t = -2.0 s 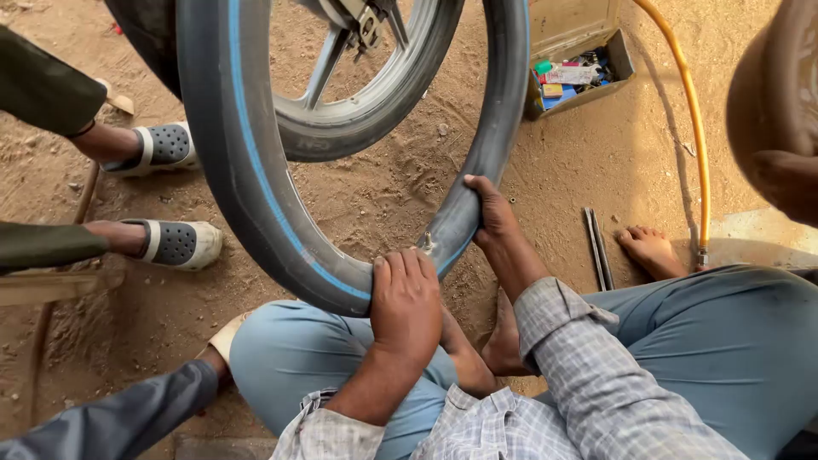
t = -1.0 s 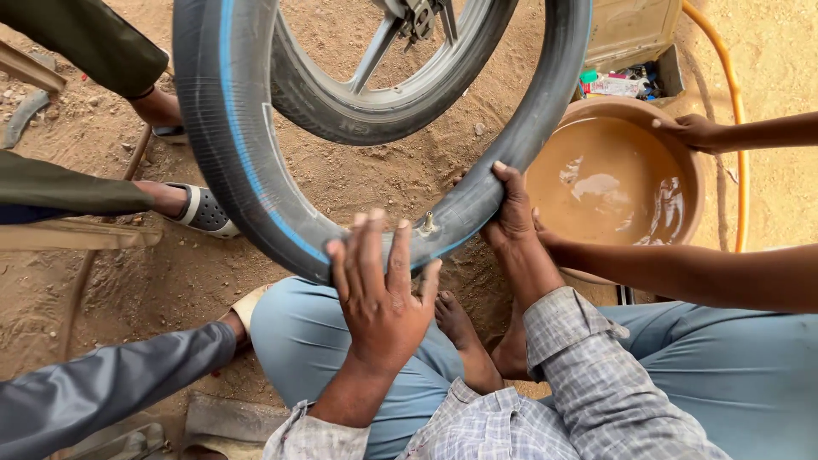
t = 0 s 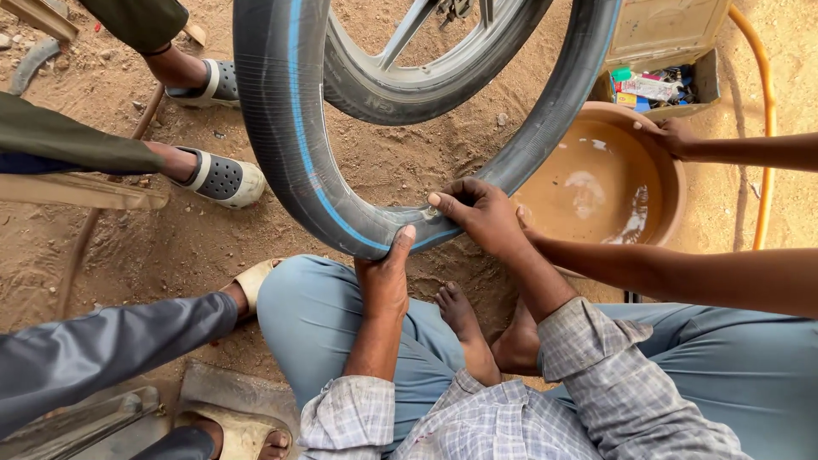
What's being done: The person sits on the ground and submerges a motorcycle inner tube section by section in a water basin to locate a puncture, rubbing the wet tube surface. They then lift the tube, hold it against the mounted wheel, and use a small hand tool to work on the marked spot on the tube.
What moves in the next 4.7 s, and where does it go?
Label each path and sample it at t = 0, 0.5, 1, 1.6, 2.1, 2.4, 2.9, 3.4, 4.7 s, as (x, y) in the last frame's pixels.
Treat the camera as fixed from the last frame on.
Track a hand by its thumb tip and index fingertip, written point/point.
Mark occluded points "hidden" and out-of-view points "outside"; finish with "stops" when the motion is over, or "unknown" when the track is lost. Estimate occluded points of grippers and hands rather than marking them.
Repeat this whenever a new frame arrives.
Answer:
black inner tube with blue stripe: (364, 233) (370, 230) (369, 233) (373, 231) (374, 232) (374, 231) (385, 224) (379, 229) (414, 224)
left hand: (408, 231)/(391, 217) (410, 233)/(394, 217) (409, 236)/(391, 216) (409, 240)/(397, 216) (409, 240)/(397, 217) (411, 240)/(398, 216) (416, 234)/(406, 212) (418, 236)/(407, 215) (447, 230)/(438, 213)
right hand: (435, 200)/(441, 202) (441, 191)/(443, 204) (443, 191)/(448, 206) (446, 195)/(454, 203) (442, 209)/(450, 201) (449, 197)/(450, 190) (454, 196)/(461, 195) (457, 214)/(457, 207) (475, 199)/(483, 193)

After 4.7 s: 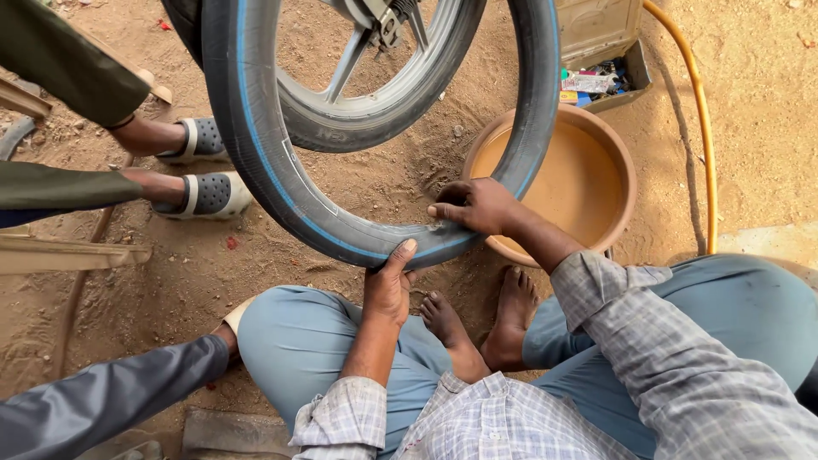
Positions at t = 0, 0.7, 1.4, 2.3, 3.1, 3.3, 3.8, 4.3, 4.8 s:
black inner tube with blue stripe: (371, 243) (411, 229) (383, 240) (383, 240) (378, 234) (374, 234) (390, 251) (430, 235) (434, 229)
round brown water basin: (552, 185) (552, 185) (532, 186) (442, 220) stops
left hand: (409, 245)/(401, 230) (459, 235)/(458, 220) (453, 195)/(462, 198) (351, 225)/(367, 228) (345, 168)/(234, 132) (299, 164)/(207, 112) (322, 108)/(241, 20) (407, 232)/(371, 192) (406, 244)/(376, 212)
right hand: (432, 212)/(442, 206) (621, 159)/(623, 145) (606, 180)/(605, 162) (516, 198)/(508, 186) (510, 136)/(486, 113) (505, 143)/(489, 132) (515, 222)/(498, 201) (501, 209)/(491, 188) (487, 204)/(480, 167)

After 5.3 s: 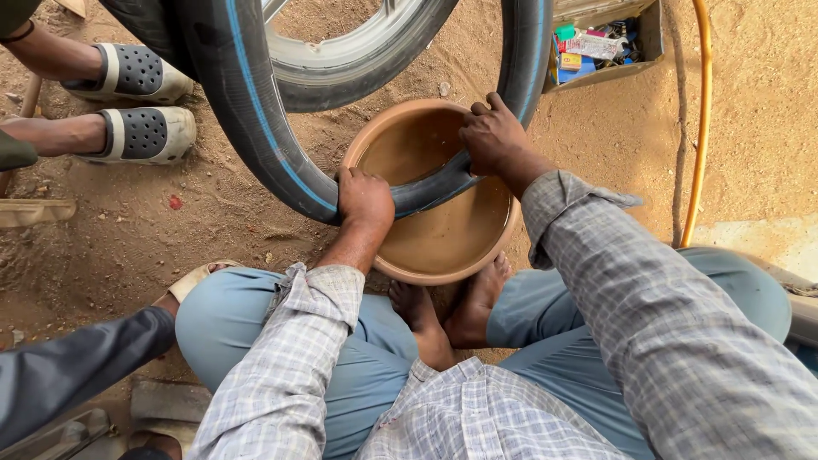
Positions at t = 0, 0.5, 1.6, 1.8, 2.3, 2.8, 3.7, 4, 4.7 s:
black inner tube with blue stripe: (422, 194) (421, 189) (419, 199) (403, 201) (377, 223) (375, 235) (415, 200) (420, 192) (413, 192)
left hand: (378, 192)/(368, 185) (379, 193)/(371, 190) (368, 194)/(358, 173) (355, 198)/(339, 150) (302, 148)/(235, 76) outside (389, 207)/(361, 162) (388, 200)/(362, 171) (378, 194)/(368, 178)
right hand: (477, 167)/(474, 144) (461, 153)/(463, 143) (470, 175)/(470, 140) (448, 84)/(455, 54) outside (493, 34)/(523, 18) (468, 186)/(473, 152) (469, 186)/(472, 150) (457, 181)/(450, 152)

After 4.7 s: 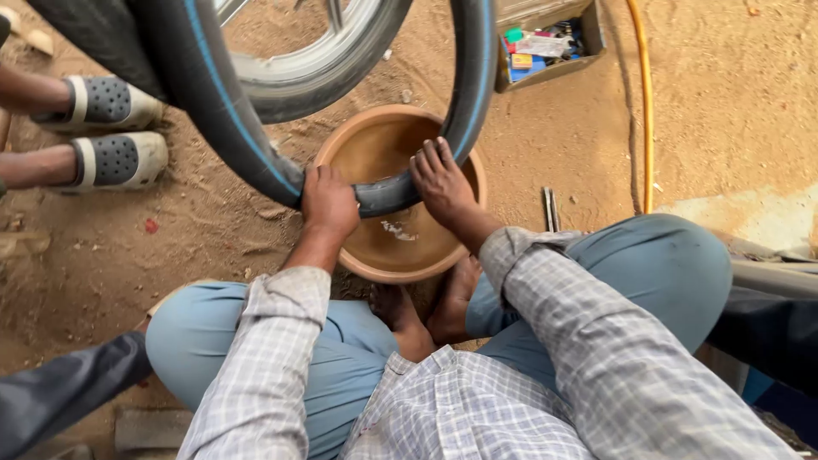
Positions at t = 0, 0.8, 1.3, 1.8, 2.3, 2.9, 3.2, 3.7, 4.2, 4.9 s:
black inner tube with blue stripe: (383, 195) (382, 143) (346, 30) (376, 122) (392, 186) (398, 188) (399, 185) (396, 180) (384, 180) (380, 145)
left hand: (349, 200)/(339, 186) (355, 200)/(365, 162) (312, 105)/(244, 4) (306, 151)/(303, 115) (352, 196)/(350, 179) (355, 203)/(355, 191) (351, 213)/(359, 193) (356, 194)/(350, 185) (340, 208)/(334, 167) (363, 194)/(367, 153)
right hand: (425, 181)/(415, 154) (433, 107)/(426, 42) (440, 33)/outside (449, 101)/(440, 60) (438, 172)/(443, 169) (437, 171)/(440, 167) (434, 169)/(440, 165) (438, 167)/(437, 154) (435, 170)/(429, 153) (424, 140)/(409, 101)

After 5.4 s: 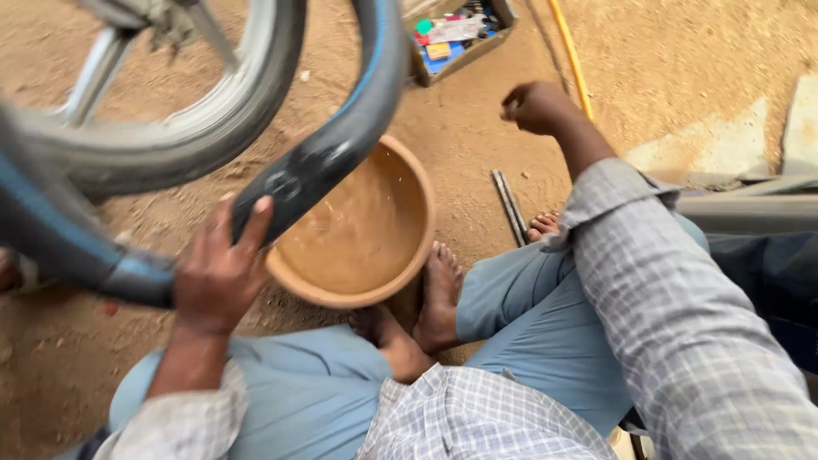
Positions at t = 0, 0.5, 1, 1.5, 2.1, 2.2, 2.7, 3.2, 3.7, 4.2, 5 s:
black inner tube with blue stripe: (294, 181) (288, 184) (299, 188) (301, 191) (303, 219) (303, 218) (302, 218) (282, 234) (291, 223) stops
small thin stick: hidden hidden hidden hidden hidden hidden hidden hidden (311, 236) (314, 254) hidden
left hand: (263, 244)/(264, 197) (261, 250)/(252, 215) (263, 253)/(265, 214) (266, 243)/(278, 208) (273, 257)/(250, 213) (274, 257)/(255, 212) (276, 254)/(261, 210) stops
right hand: (501, 114)/(505, 105) (516, 161)/(521, 163) (520, 187)/(530, 190) (485, 130)/(480, 126) (403, 246)/(396, 244) (400, 249)/(395, 248) (329, 224)/(330, 234) (279, 220)/(274, 217) (314, 235)/(309, 225) (311, 241)/(308, 231) (297, 241)/(295, 239)

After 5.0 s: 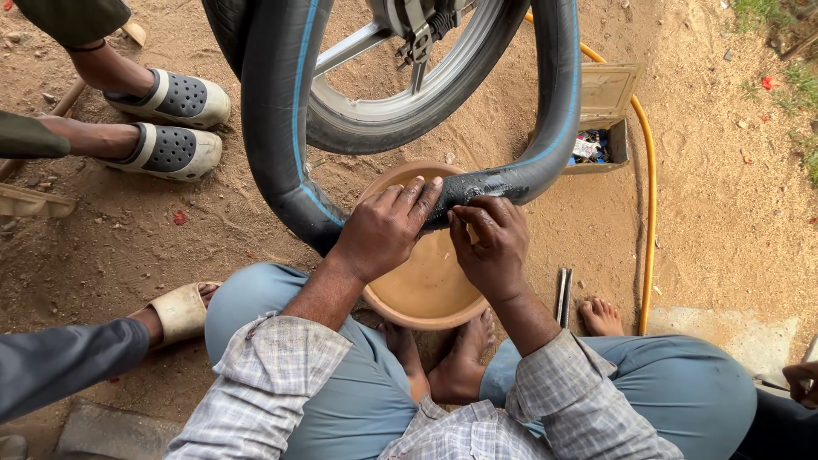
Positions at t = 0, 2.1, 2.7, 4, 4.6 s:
black inner tube with blue stripe: (454, 194) (420, 264) (436, 247) stops
right hand: (454, 213)/(457, 210) (528, 156)/(565, 141) (485, 234)/(492, 196) (471, 223)/(477, 220) (474, 225)/(476, 221)

